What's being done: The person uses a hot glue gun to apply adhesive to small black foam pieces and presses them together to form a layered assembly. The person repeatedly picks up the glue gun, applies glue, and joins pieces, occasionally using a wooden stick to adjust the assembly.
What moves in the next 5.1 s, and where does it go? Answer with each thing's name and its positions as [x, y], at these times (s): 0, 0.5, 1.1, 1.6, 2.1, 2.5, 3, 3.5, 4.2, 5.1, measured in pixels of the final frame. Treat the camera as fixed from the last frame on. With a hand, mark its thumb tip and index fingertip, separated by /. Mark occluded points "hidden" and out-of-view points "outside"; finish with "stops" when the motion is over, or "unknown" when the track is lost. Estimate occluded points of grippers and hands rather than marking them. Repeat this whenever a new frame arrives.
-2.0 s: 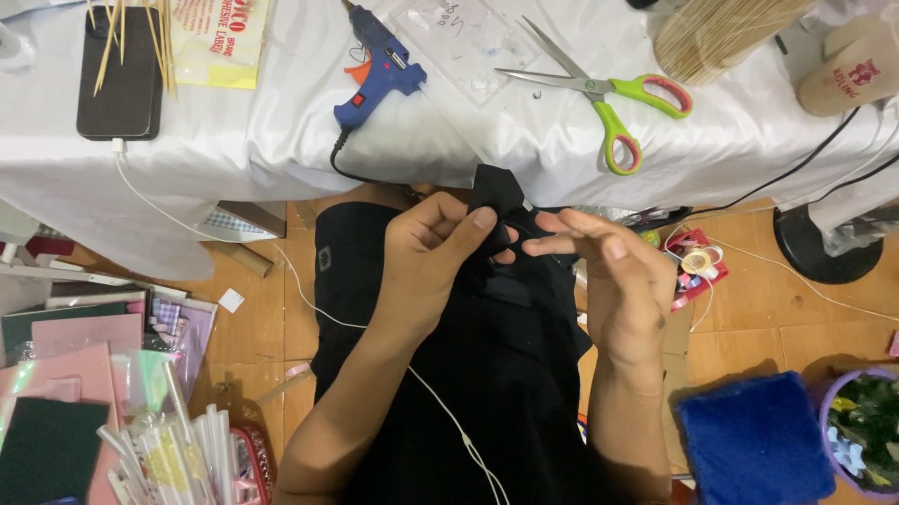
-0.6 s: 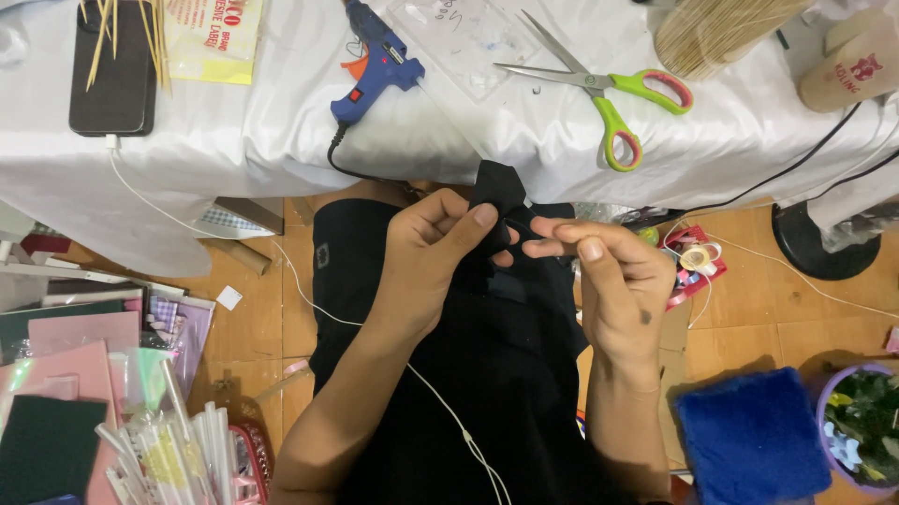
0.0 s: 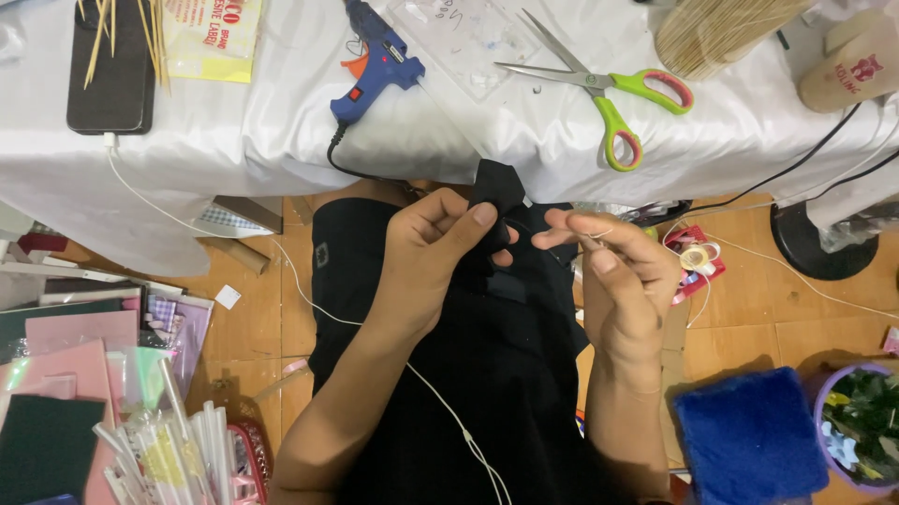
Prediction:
blue hot glue gun: [379, 62] [379, 62] [379, 62] [379, 62] [379, 62] [379, 62] [379, 62] [379, 62] [379, 62] [349, 43]
black layered petal assembly: [499, 201] [497, 201] [494, 200] [505, 210] [513, 213] [502, 201] [511, 206] [534, 218] [543, 237] [628, 251]
left hand: [498, 204]/[495, 226] [494, 201]/[493, 225] [488, 203]/[488, 223] [507, 221]/[500, 237] [462, 181]/[512, 202] [500, 205]/[501, 231] [501, 211]/[498, 234] [507, 219]/[520, 226] [535, 258]/[532, 268] [336, 74]/[303, 21]
right hand: [597, 250]/[575, 224] [593, 239]/[560, 217] [588, 240]/[579, 228] [604, 214]/[638, 197] [621, 197]/[602, 192] [578, 209]/[574, 203] [592, 209]/[584, 202] [601, 218]/[572, 275] [551, 233]/[535, 213] [640, 233]/[641, 240]

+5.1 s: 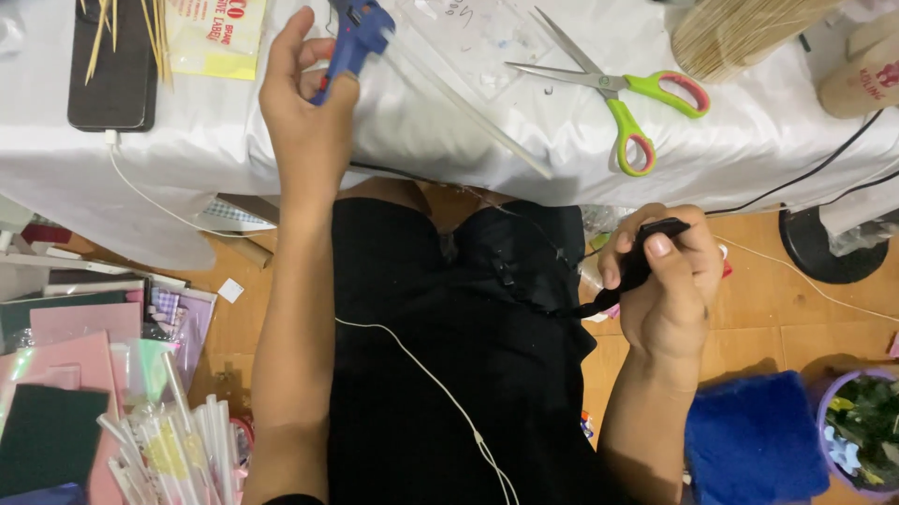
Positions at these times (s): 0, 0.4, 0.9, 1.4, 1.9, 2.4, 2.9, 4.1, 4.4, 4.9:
blue hot glue gun: [357, 38] [317, 87] [549, 274] [563, 263] [485, 95] [497, 41] [503, 50] stops
black layered petal assembly: [641, 258] [619, 252] [606, 248] [613, 247] [707, 254] [738, 241] [685, 241] [630, 253] [646, 255] [664, 242]
small black petal piece: hidden hidden hidden hidden hidden hidden hidden [622, 202] [664, 200] [674, 197]
left hand: [343, 70]/[310, 14] [327, 120]/[360, 103] [539, 284]/[524, 241] [537, 280]/[535, 238] [489, 128]/[462, 80] [500, 53]/[459, 41] outside [634, 226]/[646, 212] [689, 232]/[677, 247] [667, 220]/[660, 231]
right hand: [654, 241]/[654, 247] [624, 233]/[618, 232] [600, 222]/[595, 208] [612, 224]/[608, 209] [718, 228]/[702, 219] [740, 224]/[750, 197] [683, 222]/[681, 194] [627, 239]/[618, 260] [654, 225]/[631, 240] [669, 228]/[653, 236]

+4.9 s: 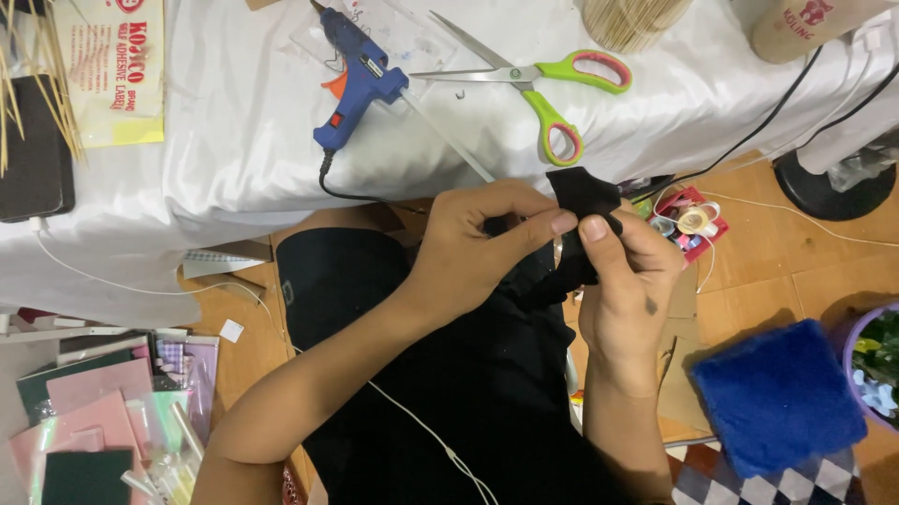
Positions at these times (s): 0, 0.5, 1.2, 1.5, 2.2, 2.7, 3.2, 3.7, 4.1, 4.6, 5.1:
blue hot glue gun: [360, 74] [360, 74] [318, 57] [423, 191] [497, 267] [394, 133] [391, 31] [341, 70] stops
black layered petal assembly: [579, 238] [592, 242] [608, 241] [589, 244] [571, 259] [615, 242] [625, 226] [616, 239] [598, 232] [522, 252] [501, 267]
small black petal piece: hidden hidden hidden hidden hidden hidden hidden hidden [481, 21] [461, 233] [463, 245]
left hand: [567, 219]/[565, 231] [566, 248]/[557, 267] [328, 71]/[283, 27] [451, 226]/[418, 218] [483, 268]/[473, 264] [377, 178]/[363, 136] [389, 34]/[370, 5] outside [475, 27]/[476, 16] [471, 241]/[478, 233] [476, 265]/[486, 233]
right hand: [588, 221]/[576, 231] [605, 211]/[591, 205] [615, 203]/[604, 193] [591, 202]/[585, 190] [571, 212]/[566, 196] [627, 201]/[613, 184] [637, 191]/[631, 179] [609, 214]/[601, 193] [593, 216]/[582, 200] [511, 254]/[498, 238] [489, 275]/[482, 279]

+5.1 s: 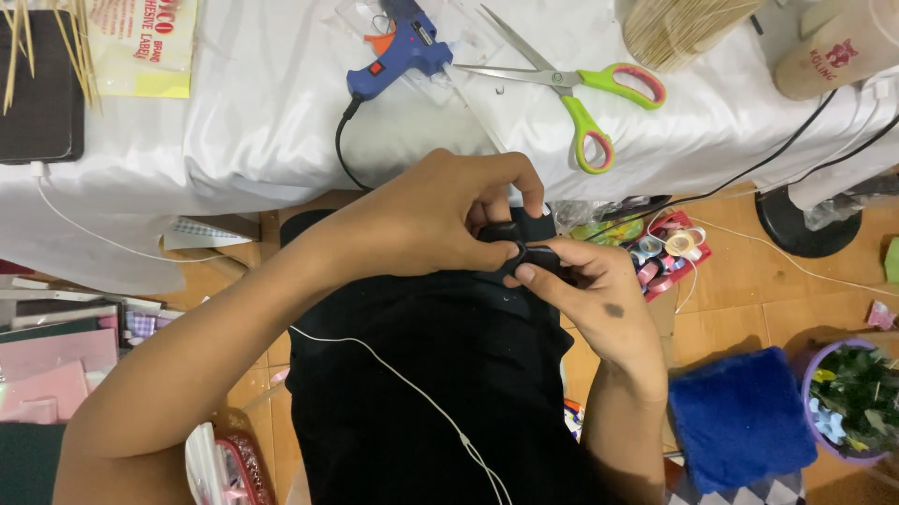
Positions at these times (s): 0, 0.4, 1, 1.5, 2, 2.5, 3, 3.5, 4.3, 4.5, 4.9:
blue hot glue gun: [405, 45] [405, 45] [405, 45] [405, 45] [405, 45] [405, 45] [412, 30] [381, 2] [544, 256] [542, 252] [488, 197]
black layered petal assembly: [534, 261] [541, 264] [572, 248] [575, 236] [573, 239] [574, 261] [637, 249] [621, 248] [587, 264] [588, 264] [614, 247]
small black petal piece: [503, 234] [515, 237] [587, 218] hidden hidden hidden hidden hidden hidden hidden hidden
left hand: [514, 255]/[527, 224] [520, 262]/[537, 238] [556, 222]/[562, 182] [568, 224]/[571, 220] [576, 225]/[560, 247] [567, 262]/[555, 274] [379, 99]/[379, 21] [389, 34]/[367, 77] [541, 270]/[504, 260] [534, 264]/[500, 258] [492, 214]/[465, 187]
right hand: [518, 269]/[508, 272] [525, 271]/[514, 274] [584, 235]/[575, 236] [589, 232]/[590, 224] [590, 232]/[583, 238] [572, 236]/[559, 244] [662, 214]/[645, 205] [637, 212]/[629, 193] [593, 222]/[599, 198] [592, 221]/[598, 199] [619, 220]/[622, 198]

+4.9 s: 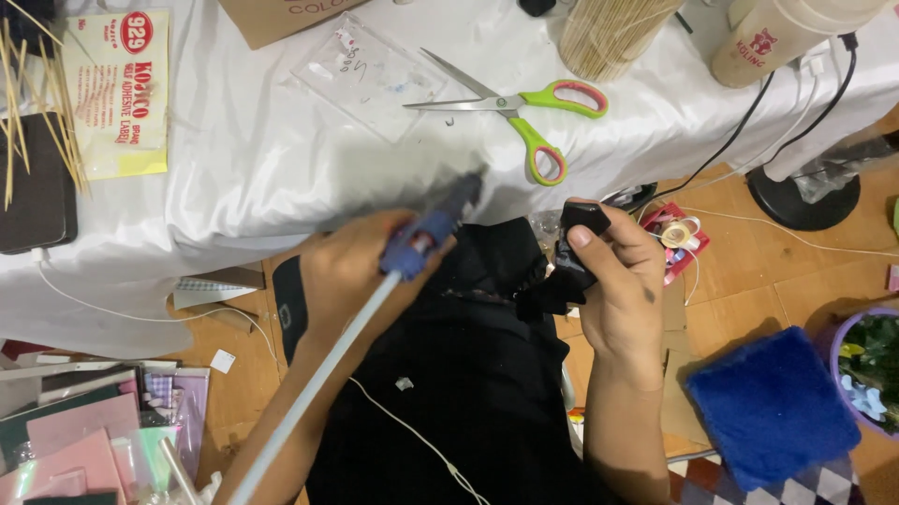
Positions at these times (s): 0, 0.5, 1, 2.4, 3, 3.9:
blue hot glue gun: [433, 227] [347, 96] [335, 101] stops
black layered petal assembly: [573, 255] [673, 249] [615, 258] [523, 279] [522, 288] [525, 269]
small black petal piece: hidden hidden outside [489, 220] [504, 234] [530, 219]
left hand: [447, 241]/[417, 219] [352, 128]/[324, 91] outside [512, 238]/[482, 230] [518, 243]/[507, 227] [523, 243]/[516, 236]
right hand: [573, 229]/[573, 207] [684, 221]/[673, 201] [622, 233]/[616, 211] [521, 255]/[511, 237] [519, 258]/[511, 245] [535, 248]/[538, 225]

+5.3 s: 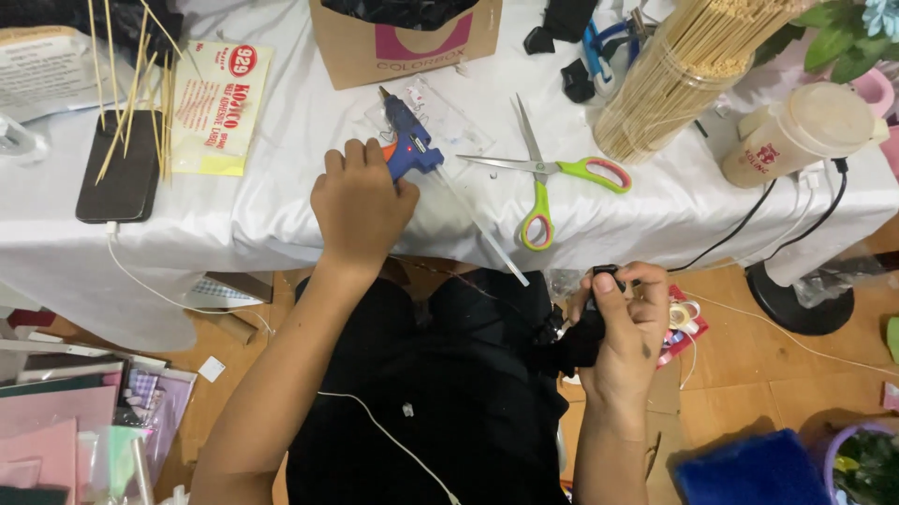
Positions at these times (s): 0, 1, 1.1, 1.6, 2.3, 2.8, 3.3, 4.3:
blue hot glue gun: [407, 140] [528, 323] [529, 322] [518, 315] [418, 133] [410, 133] stops
black layered petal assembly: [587, 320] [581, 309] [579, 312] [577, 308] [625, 298] [624, 303] [569, 290] [547, 308]
small black petal piece: [577, 80] [577, 80] [577, 80] [577, 80] [577, 80] [554, 108] [521, 150] [529, 260]
left hand: [396, 184]/[371, 150] [521, 338]/[504, 318] [520, 331]/[506, 317] [502, 324]/[492, 314] [420, 152]/[383, 111] [562, 93]/[567, 110] [529, 151]/[531, 131] [541, 271]/[548, 242]
right hand: [603, 279]/[621, 273] [577, 279]/[585, 263] [573, 282]/[582, 264] [589, 278]/[591, 262] [633, 282]/[637, 257] [633, 279]/[628, 268] [568, 278]/[566, 269] [537, 297]/[538, 281]

